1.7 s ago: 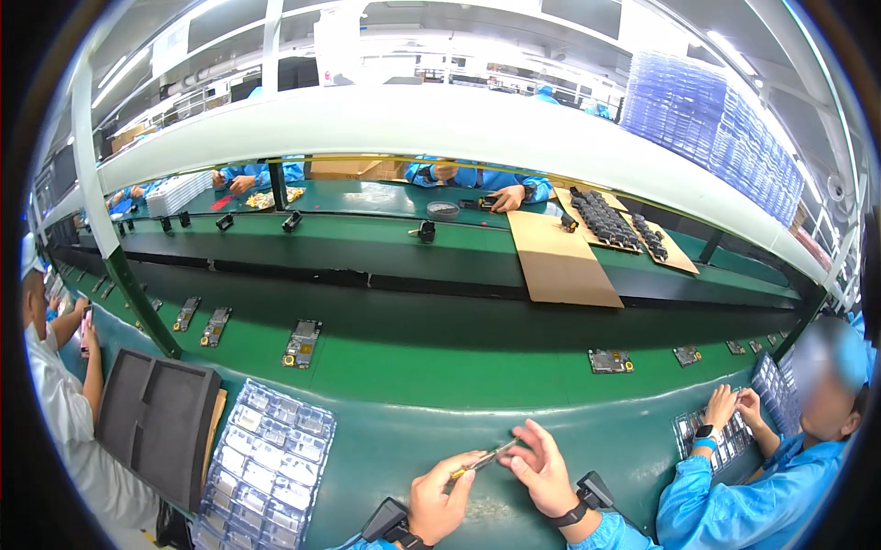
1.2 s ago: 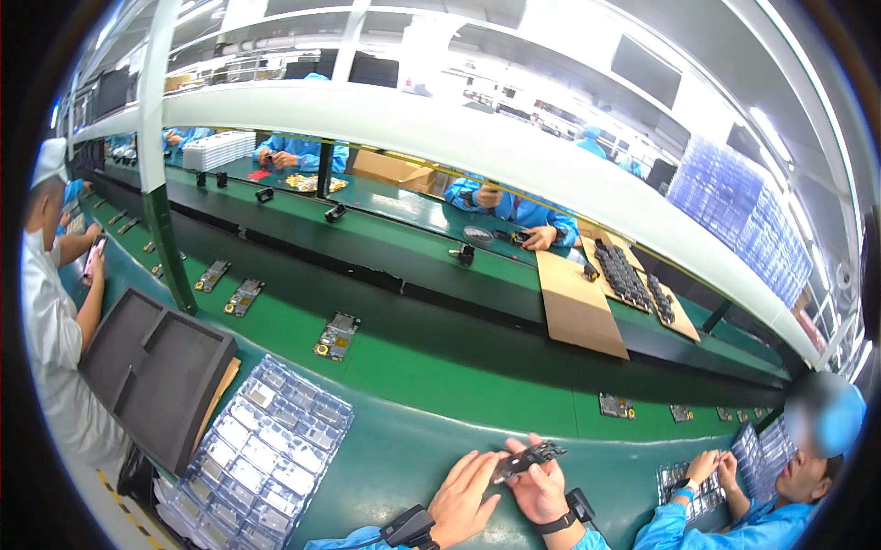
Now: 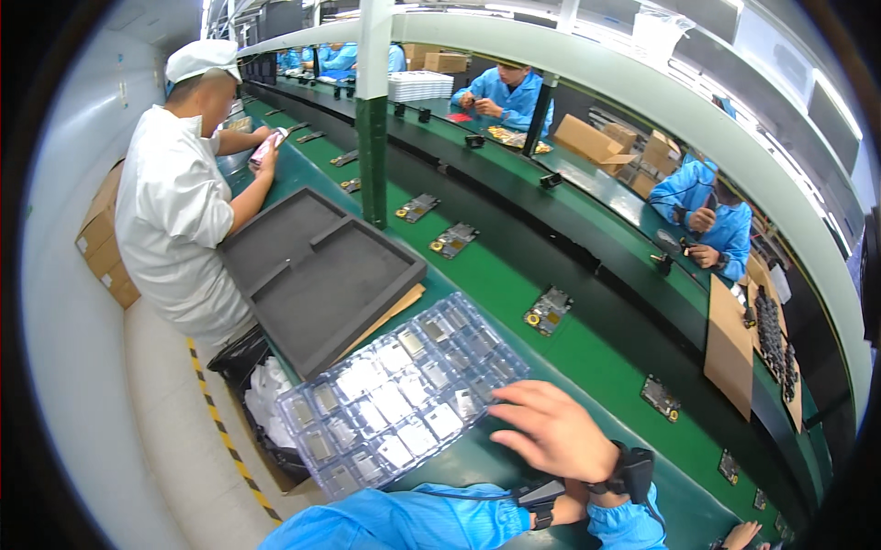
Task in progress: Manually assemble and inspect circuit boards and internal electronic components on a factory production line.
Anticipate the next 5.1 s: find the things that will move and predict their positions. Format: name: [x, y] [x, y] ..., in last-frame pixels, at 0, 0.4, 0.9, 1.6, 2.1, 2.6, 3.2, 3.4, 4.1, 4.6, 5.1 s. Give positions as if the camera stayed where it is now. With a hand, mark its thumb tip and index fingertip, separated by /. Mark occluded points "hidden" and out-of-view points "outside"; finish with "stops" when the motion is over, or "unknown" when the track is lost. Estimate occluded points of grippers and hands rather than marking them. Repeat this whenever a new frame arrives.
circuit board with yellow ring: [548, 311] [548, 311] [548, 311] [548, 311] [548, 311] [548, 311] [548, 311] [623, 360] [622, 362] [670, 487] [669, 488]
small metal shield cover: hidden hidden hidden hidden hidden [598, 379] [631, 486] [630, 487] [616, 485] [623, 497] [618, 495]
left hand: [603, 484]/[605, 472] [613, 488]/[615, 473] [616, 486]/[620, 471] [615, 483]/[620, 468] [620, 476]/[627, 465] [610, 475]/[623, 460] [591, 401]/[599, 385] [596, 385]/[593, 364] [581, 363]/[584, 339] [600, 462]/[610, 445] [607, 486]/[621, 470]
right hand: [502, 437]/[498, 410] [381, 467]/[373, 448] [389, 420]/[381, 401] [336, 447]/[324, 428] [332, 452]/[320, 435] [609, 384]/[598, 379] [636, 493]/[639, 485] [634, 492]/[640, 483] [619, 497]/[623, 488] [614, 508]/[627, 499] [609, 514]/[623, 504]

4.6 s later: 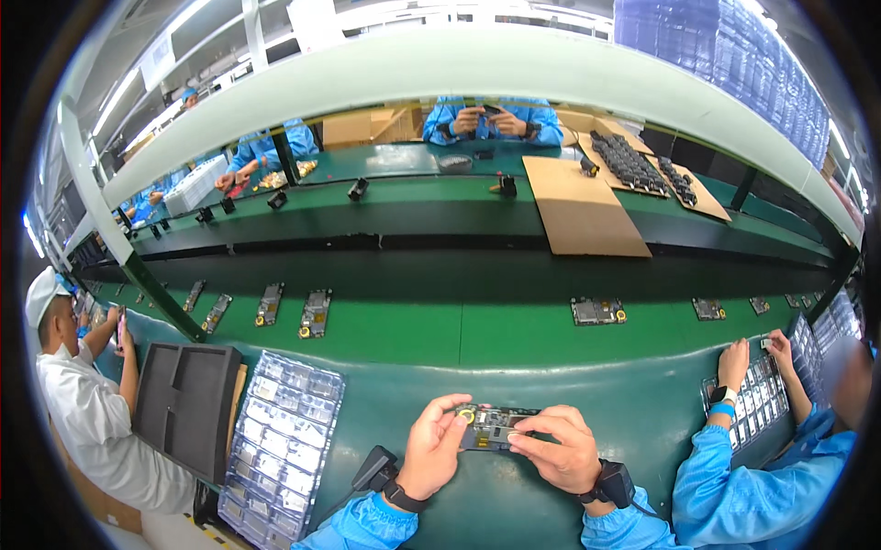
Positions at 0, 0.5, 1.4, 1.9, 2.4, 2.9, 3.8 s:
circuit board with yellow ring: [496, 428] [492, 429] [483, 431] [483, 433] [489, 436] [495, 436] [495, 450]
small metal shield cover: [513, 437] [505, 434] [500, 441] [498, 442] [496, 445] [500, 446] [504, 448]
left hand: [464, 418]/[468, 395] [478, 439]/[486, 415] [488, 448]/[486, 421] [484, 450]/[478, 425] [483, 454]/[477, 431] [484, 454]/[480, 433] [491, 439]/[492, 420]
right hand: [517, 449]/[514, 438] [517, 458]/[513, 445] [513, 462]/[509, 449] [511, 466]/[505, 452] [509, 464]/[507, 447] [507, 459]/[513, 445] [511, 452]/[516, 447]

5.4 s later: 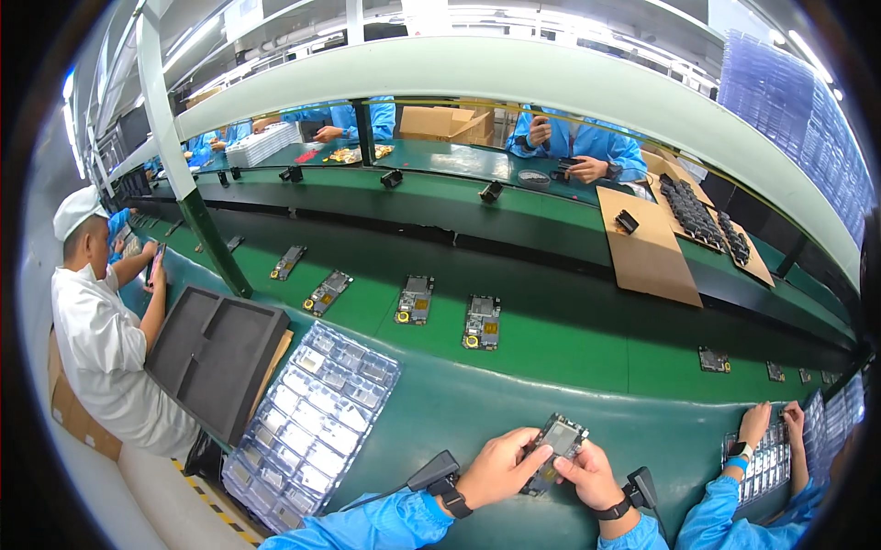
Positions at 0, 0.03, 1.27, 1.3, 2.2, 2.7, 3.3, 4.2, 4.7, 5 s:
circuit board with yellow ring: [553, 452] [552, 453] [537, 410] [537, 410] [537, 410] [537, 410] [537, 410] [537, 410] [538, 411] [503, 363]
circuit board with yellow ring: [414, 300] [414, 300] [414, 300] [414, 300] [414, 300] [414, 300] [414, 300] [414, 300] [475, 316] [450, 366]
small metal shield cover: [560, 437] [559, 438] [519, 410] [519, 410] [519, 410] [519, 410] [519, 410] [519, 410] [519, 411] [492, 360]
small metal shield cover: hidden hidden hidden hidden hidden hidden [535, 414] [601, 424] hidden hidden
left hand: [541, 447]/[542, 440] [541, 448]/[542, 441] [560, 453]/[562, 450] [562, 451]/[563, 448] [586, 433]/[589, 433] [581, 438]/[586, 434] [522, 388]/[514, 377] [504, 343]/[479, 323] [449, 332]/[438, 312] [419, 378]/[413, 356]
right hand: [563, 452]/[560, 439] [560, 456]/[557, 443] [593, 419]/[598, 399] [593, 420]/[598, 400] [298, 525]/[285, 510] [300, 524]/[281, 510] [538, 422]/[551, 403] [607, 431]/[610, 423] [542, 434]/[555, 389] [506, 387]/[512, 344]

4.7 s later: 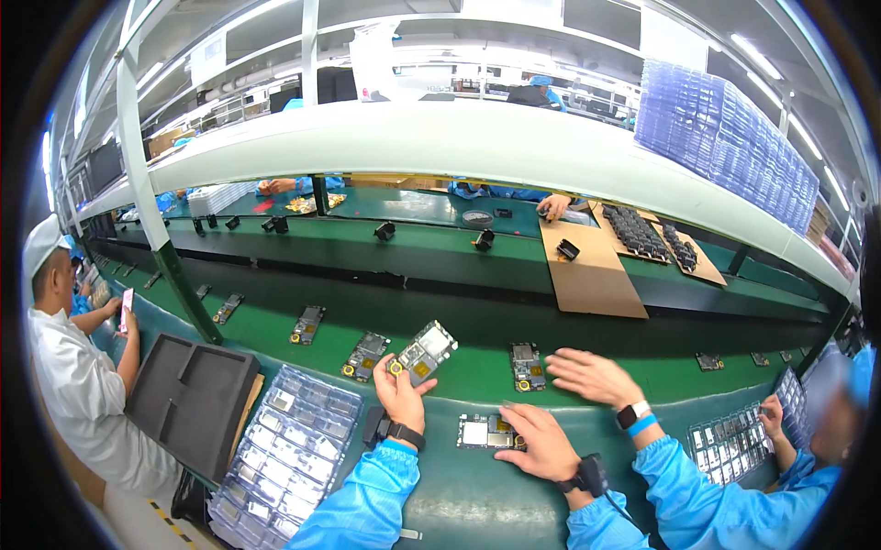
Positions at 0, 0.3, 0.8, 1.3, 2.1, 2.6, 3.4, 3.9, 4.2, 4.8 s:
circuit board with yellow ring: [491, 432] [455, 393] [478, 357] stops
circuit board with yellow ring: [421, 353] [404, 397] [439, 429] [498, 461] [498, 455] [485, 452] [485, 457] stops
small metal shield cover: [474, 433] [445, 391] [464, 358] stops
left hand: [404, 370]/[393, 353] [381, 413]/[374, 394] [423, 431]/[426, 401] [490, 477]/[489, 475] [468, 462]/[476, 458] [468, 467]/[474, 447] [474, 474]/[479, 454] [476, 483]/[472, 463] stops
right hand: [500, 453]/[505, 411] [461, 414]/[462, 376] [475, 394]/[477, 385] [512, 489]/[507, 485] [504, 491]/[507, 475] [502, 492]/[505, 477] [501, 495]/[504, 480] stops

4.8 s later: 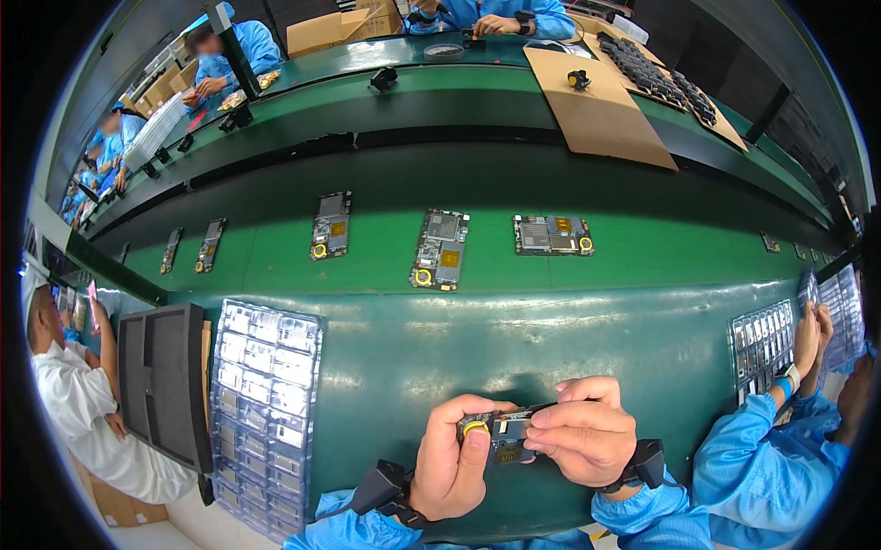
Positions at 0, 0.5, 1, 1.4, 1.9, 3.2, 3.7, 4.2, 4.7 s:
circuit board with yellow ring: [501, 434] [499, 436] [495, 437] [498, 435] [510, 406] [477, 219] [475, 224] stops
circuit board with yellow ring: [330, 225] [330, 225] [330, 225] [330, 225] [330, 225] [438, 395] [428, 390] [416, 385] [403, 380]
small metal shield cover: [513, 428] [511, 430] [508, 431] [510, 432] [514, 405] hidden hidden hidden [456, 230]
left hand: [483, 437]/[484, 403] [491, 432]/[481, 404] [488, 433]/[475, 409] [492, 442]/[475, 419] [497, 407]/[490, 386] [437, 337]/[428, 314] [463, 325]/[453, 304] [486, 300]/[481, 277] [442, 319]/[445, 306]
right hand: [526, 446]/[529, 438] [525, 447]/[526, 437] [525, 444]/[522, 435] [530, 431]/[532, 405] [524, 415]/[525, 395] [485, 225]/[463, 220] [272, 359]/[253, 360] [257, 386]/[241, 379] [426, 361]/[411, 327]

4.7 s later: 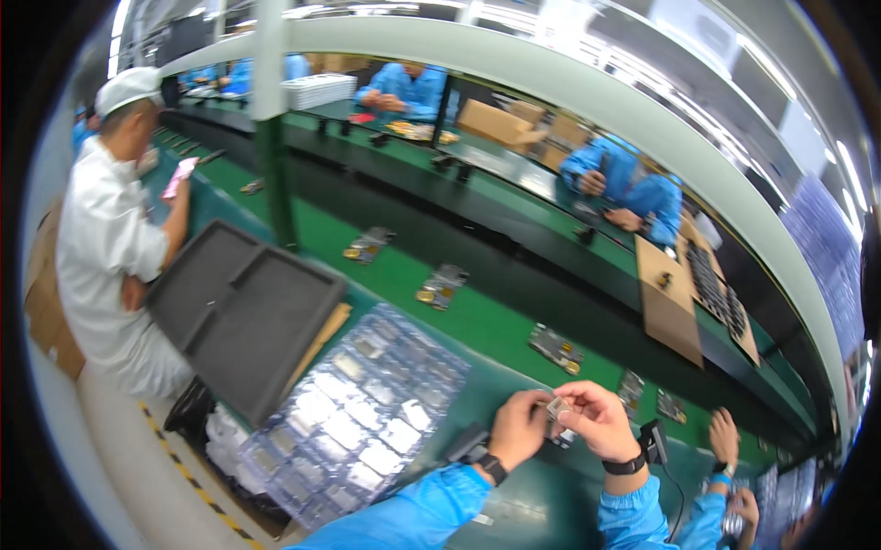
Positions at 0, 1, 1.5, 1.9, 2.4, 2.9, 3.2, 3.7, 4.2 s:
circuit board with yellow ring: [557, 423] [627, 452] [621, 444] [622, 445] [620, 447] [615, 448] [611, 449] [609, 457] [600, 468]
small metal shield cover: [556, 407] [583, 474] [580, 479] [578, 478] [575, 480] [570, 478] stops
left hand: [544, 404]/[546, 398] [569, 472]/[571, 445] [572, 478]/[584, 453] [569, 479]/[581, 457] [570, 474]/[572, 459] [564, 474]/[566, 460] [558, 473]/[560, 460] [557, 475]/[560, 456] [559, 468]/[562, 451]
right hand: [561, 420]/[560, 398] [581, 490]/[597, 476] [576, 496]/[592, 479] [576, 495]/[591, 477] [575, 494]/[587, 478] [570, 495]/[583, 477] [568, 493]/[581, 477] [572, 483]/[581, 469] [567, 482]/[571, 470]

